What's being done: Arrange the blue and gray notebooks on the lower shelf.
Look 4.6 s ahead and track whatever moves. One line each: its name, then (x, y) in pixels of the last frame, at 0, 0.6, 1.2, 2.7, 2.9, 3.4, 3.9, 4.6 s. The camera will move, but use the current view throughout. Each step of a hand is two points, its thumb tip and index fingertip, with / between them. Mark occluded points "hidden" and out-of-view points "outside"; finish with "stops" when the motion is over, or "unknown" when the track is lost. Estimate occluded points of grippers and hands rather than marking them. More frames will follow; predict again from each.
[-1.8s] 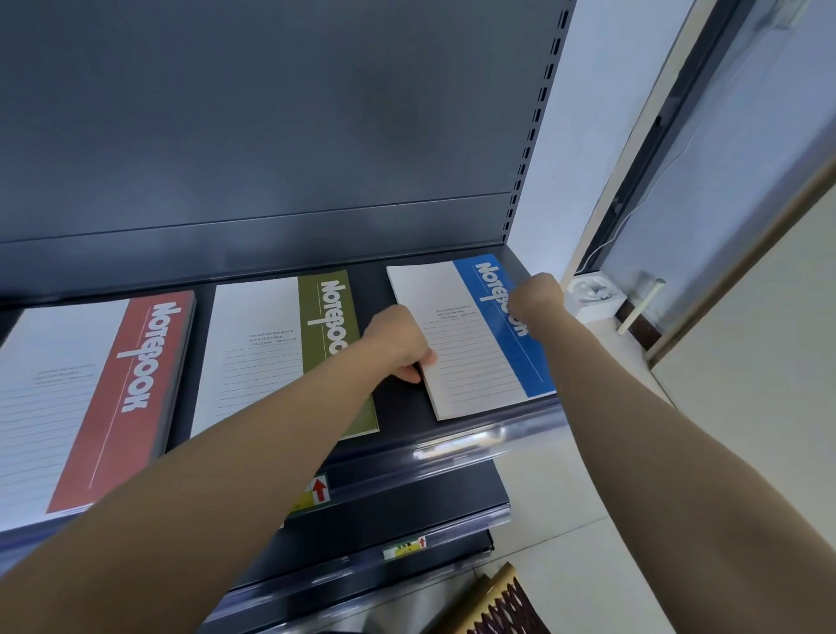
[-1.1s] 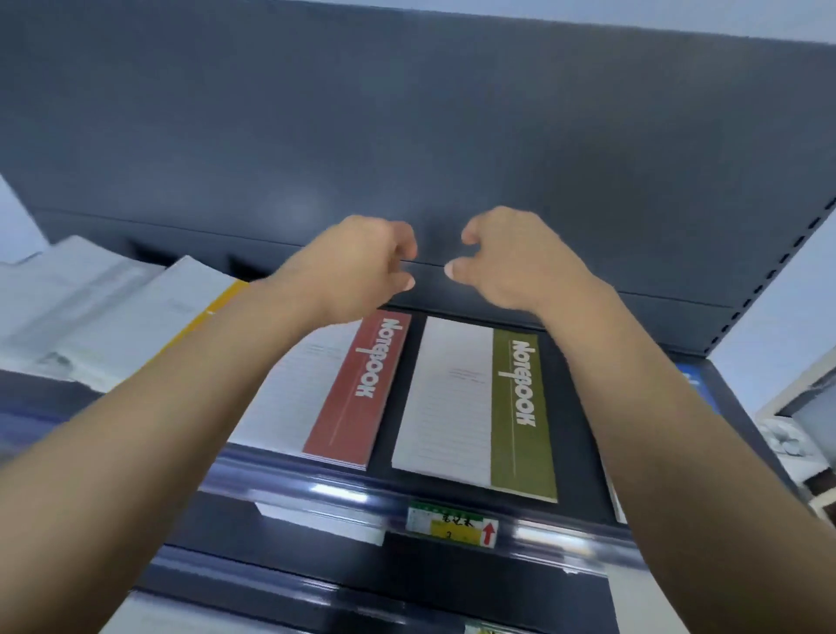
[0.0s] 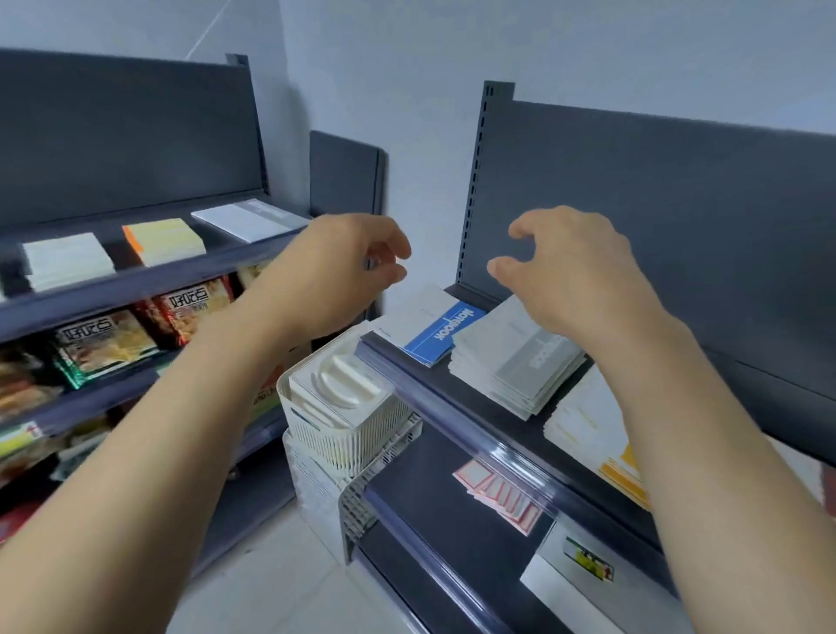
small blue notebook stack: (428, 325) (428, 325) (428, 325) (428, 272) (424, 271) (415, 270) (416, 265) (417, 275)
left hand: (400, 263)/(410, 254) (398, 278)/(403, 271) (401, 303)/(397, 292) (401, 265)/(406, 259) (394, 262)/(389, 254) (384, 255)/(373, 263) (380, 253)/(383, 247) (389, 260)/(387, 257)
right hand: (501, 247)/(517, 239) (441, 260)/(455, 256) (417, 318)/(436, 317) (456, 274)/(461, 267) (456, 273)/(464, 266) (445, 267)/(454, 261) stops

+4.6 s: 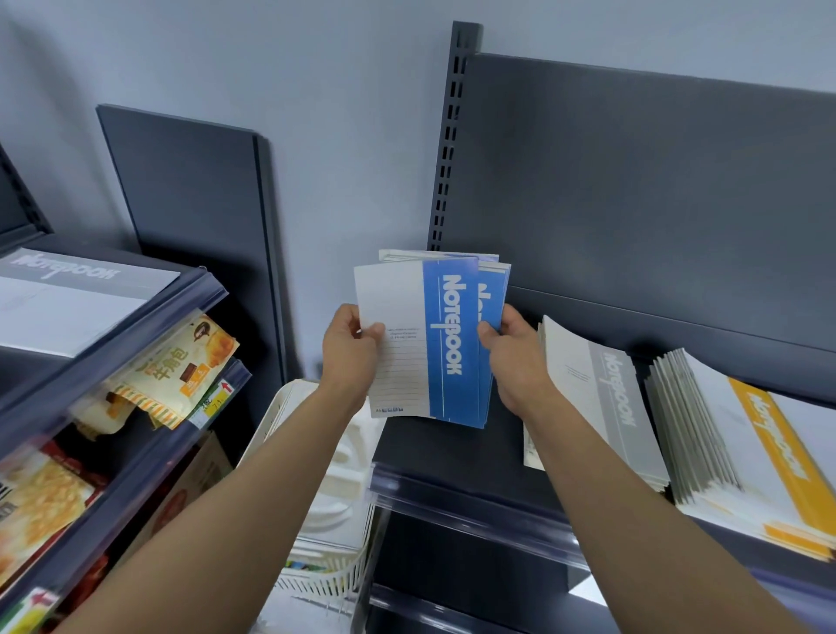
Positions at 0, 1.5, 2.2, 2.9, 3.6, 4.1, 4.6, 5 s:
small blue notebook stack: (428, 340) (456, 338) (447, 340) (444, 369) (448, 394) (435, 380) stops
gray notebook stack: (601, 403) (601, 403) (601, 403) (601, 403) (601, 403) (588, 405) (588, 409) (589, 431)
left hand: (374, 325)/(374, 325) (396, 316)/(398, 310) (413, 323)/(405, 314) (414, 336)/(412, 327) (422, 364)/(414, 366) (538, 345)/(521, 357) (563, 391)/(560, 395) (562, 413)/(557, 419)
right hand: (481, 317)/(474, 308) (503, 311)/(514, 307) (474, 323)/(484, 299) (485, 338)/(499, 328) (550, 339)/(544, 329) (568, 325)/(573, 350) (557, 330)/(567, 357) (552, 349)/(568, 376)

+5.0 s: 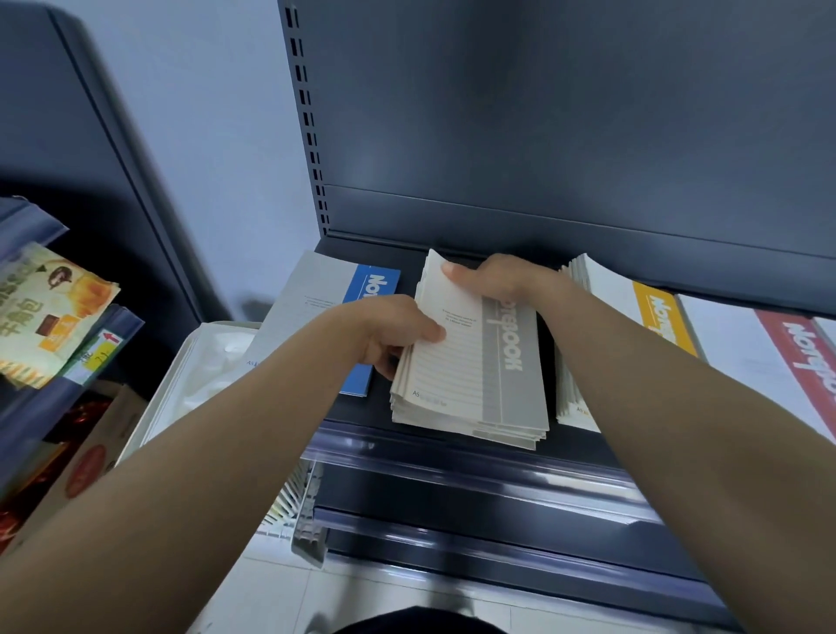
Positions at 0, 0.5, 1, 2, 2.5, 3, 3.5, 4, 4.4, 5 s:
yellow notebook stack: (624, 333) (624, 333) (640, 357) (619, 376) (594, 369) stops
red notebook stack: (764, 359) (764, 359) (764, 359) (764, 359) (764, 359) (769, 400) (777, 410) (816, 414) stops
green notebook stack: (827, 333) (827, 333) (827, 333) (827, 333) (827, 333) (827, 333) (827, 333) (827, 333) outside outside
left hand: (441, 334)/(442, 340) (451, 334)/(421, 318) (553, 295)/(522, 247) (612, 382)/(602, 377) (792, 351)/(802, 338) (754, 392)/(723, 374) (748, 401)/(713, 375) outside outside outside
right hand: (440, 264)/(470, 294) (524, 237)/(534, 272) (616, 259)/(620, 287) (602, 285)/(599, 310) (801, 318)/(803, 323) (759, 323)/(754, 317) (762, 328)/(754, 308) outside outside outside

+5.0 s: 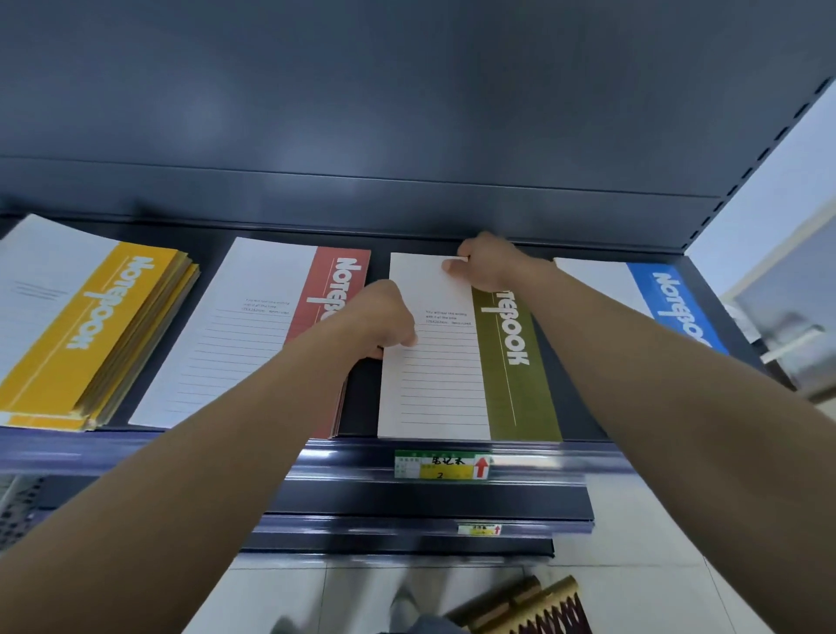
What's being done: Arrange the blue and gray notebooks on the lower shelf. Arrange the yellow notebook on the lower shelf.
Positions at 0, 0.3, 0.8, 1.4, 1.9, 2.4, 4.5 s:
large blue notebook stack: (647, 309) (647, 309) (646, 353) (576, 421) stops
left hand: (413, 340)/(405, 325) (407, 333)/(398, 319) (421, 322)/(402, 298) (428, 305)/(412, 282) (285, 213)/(296, 171) outside unknown
right hand: (446, 258)/(463, 260) (508, 238)/(517, 230) (552, 270)/(573, 251) (540, 255)/(555, 236) (340, 178)/(371, 153) outside unknown

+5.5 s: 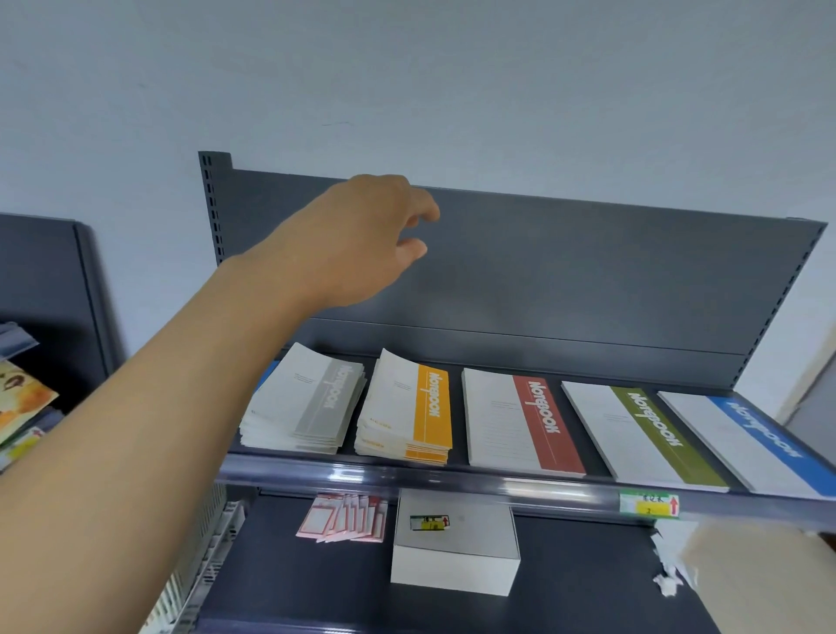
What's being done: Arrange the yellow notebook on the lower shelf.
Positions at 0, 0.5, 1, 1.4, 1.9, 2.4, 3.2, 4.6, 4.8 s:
yellow notebook stack: (406, 408) (406, 408) (406, 408) (408, 408) (409, 407) (412, 408) (420, 409) (397, 393) (395, 392)

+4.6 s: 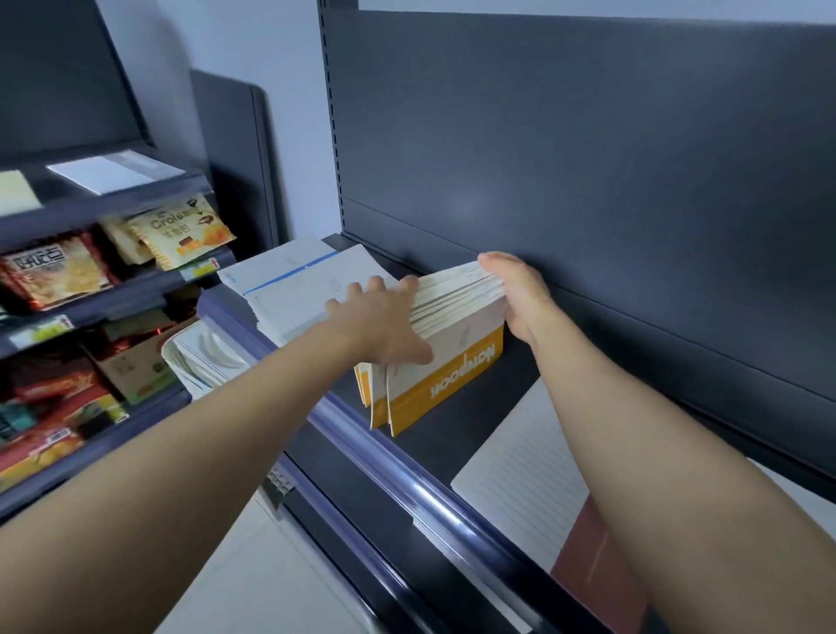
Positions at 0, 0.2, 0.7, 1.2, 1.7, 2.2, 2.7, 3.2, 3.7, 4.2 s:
yellow notebook stack: (438, 346) (433, 343) (434, 339) (435, 337) (432, 341) (432, 343) (452, 324) (448, 372) (446, 379) (452, 382)
left hand: (434, 347)/(413, 274) (425, 337)/(378, 271) (384, 289)/(365, 276) (367, 300)/(366, 279) (415, 293)/(375, 281) (430, 329)/(410, 277) (427, 309)/(424, 314) (420, 359)/(410, 357) (415, 348)/(406, 352) (410, 336)/(408, 345)
right hand: (477, 258)/(476, 258) (472, 252)/(471, 254) (479, 247)/(467, 270) (477, 253)/(469, 270) (480, 256)/(468, 274) (477, 259)/(469, 276) (493, 266)/(483, 296) (469, 357)/(468, 353) (463, 363)/(460, 366) (459, 356)/(470, 360)

